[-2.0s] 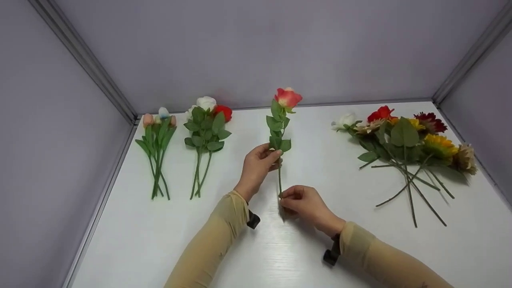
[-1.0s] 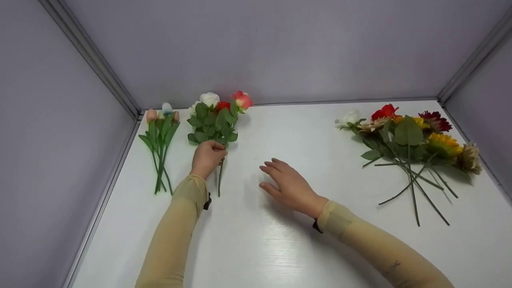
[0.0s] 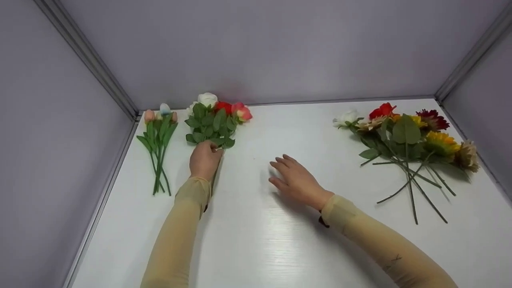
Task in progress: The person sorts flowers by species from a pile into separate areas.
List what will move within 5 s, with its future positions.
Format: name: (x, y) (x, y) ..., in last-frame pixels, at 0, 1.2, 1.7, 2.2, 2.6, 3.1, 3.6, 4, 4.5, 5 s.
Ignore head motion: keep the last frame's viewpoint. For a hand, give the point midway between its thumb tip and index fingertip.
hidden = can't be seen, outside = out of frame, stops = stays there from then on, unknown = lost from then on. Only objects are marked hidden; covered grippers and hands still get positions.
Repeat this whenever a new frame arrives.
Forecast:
yellow sunflower with small leaves: (426, 158) (426, 158) (425, 160) (424, 150) (423, 142) (329, 136) (292, 138) (290, 134) (300, 128) (299, 130)
left hand: (222, 148) (354, 210) (360, 219) (357, 217) (350, 204) (311, 175) (291, 180) (290, 176) (288, 176) (280, 184)
right hand: (272, 170) (417, 152) (420, 168) unknown

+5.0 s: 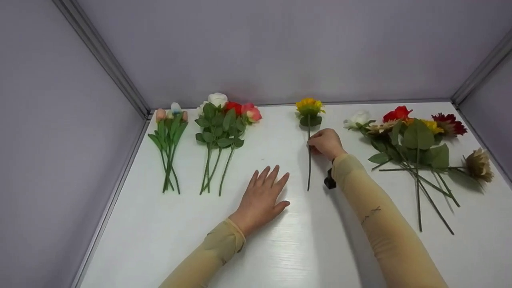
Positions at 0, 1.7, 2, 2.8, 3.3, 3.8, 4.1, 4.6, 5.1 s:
yellow sunflower with large leaves: (418, 149) (418, 149) (418, 149) (420, 150) (419, 136) (331, 130) (305, 131) (293, 132) (290, 126)
left hand: (289, 186) (323, 193) (348, 199) unknown
right hand: (308, 141) (379, 132) (419, 151) (417, 165) (411, 147) (329, 143) (304, 146) (293, 147) (291, 134)

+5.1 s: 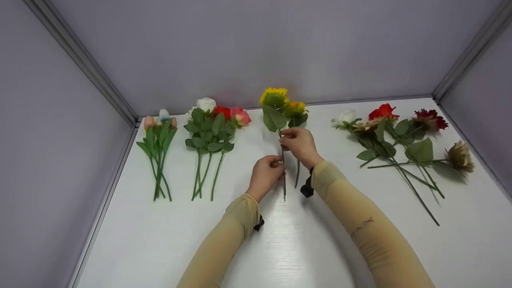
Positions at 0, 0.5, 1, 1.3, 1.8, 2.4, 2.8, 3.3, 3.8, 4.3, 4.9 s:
yellow sunflower with large leaves: (278, 128) (281, 134) (282, 137) (280, 137) (271, 138) (281, 136) stops
red rose: (402, 134) (402, 134) (402, 134) (402, 134) (402, 134) (402, 134) (402, 134) (402, 134) (402, 134) (404, 138) (421, 115)
left hand: (285, 162) (288, 165) (288, 168) (289, 167) (285, 165) (286, 161) (287, 163) (299, 153) (366, 201) unknown
right hand: (280, 136) (283, 142) (287, 144) (287, 141) (320, 134) (342, 144) (348, 145) (387, 138) (414, 149) (414, 155) (416, 128)

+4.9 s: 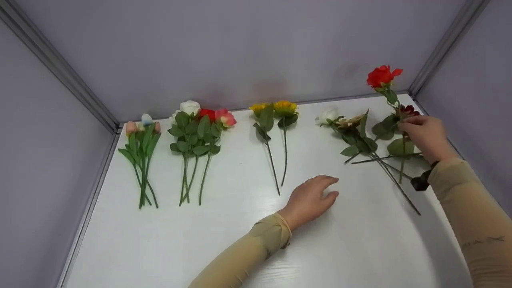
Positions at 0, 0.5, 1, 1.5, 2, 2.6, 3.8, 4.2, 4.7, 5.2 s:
red rose: (398, 110) (313, 116) (285, 124) (267, 129) (205, 132) (196, 137) (206, 139) stops
left hand: (337, 185) (305, 171) (287, 179) (267, 176) (205, 173) (197, 175) (265, 164) (316, 179) (347, 197) (350, 202)
right hand: (395, 123) (312, 136) (286, 140) (269, 142) (247, 161) unknown

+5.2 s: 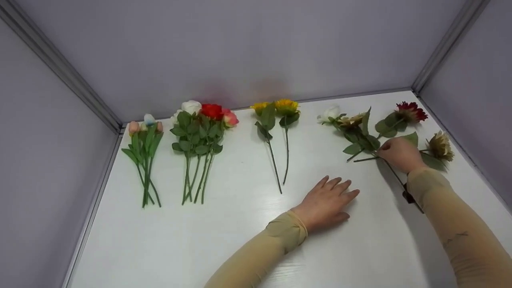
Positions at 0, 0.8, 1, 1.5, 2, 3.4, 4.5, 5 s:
beige flower with pointed leaves: (369, 143) (355, 124) (331, 120) (288, 117) (285, 119) (279, 135) stops
left hand: (352, 201) (327, 181) (317, 176) (294, 178) (289, 178) unknown
right hand: (379, 152) (355, 130) (330, 127) (288, 127) (285, 131) (280, 143) (346, 130) (371, 146)

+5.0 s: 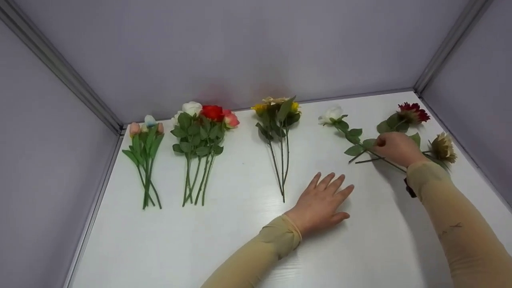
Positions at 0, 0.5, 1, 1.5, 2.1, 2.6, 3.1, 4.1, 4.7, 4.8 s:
white rose: (354, 138) (354, 138) (361, 127) (353, 112) (295, 109) (274, 122) (261, 134) (185, 135) (192, 138) (192, 138)
right hand: (372, 147) (372, 152) (378, 142) (349, 133) (293, 136) (278, 148) (263, 161) (221, 161) (223, 165) (224, 165)

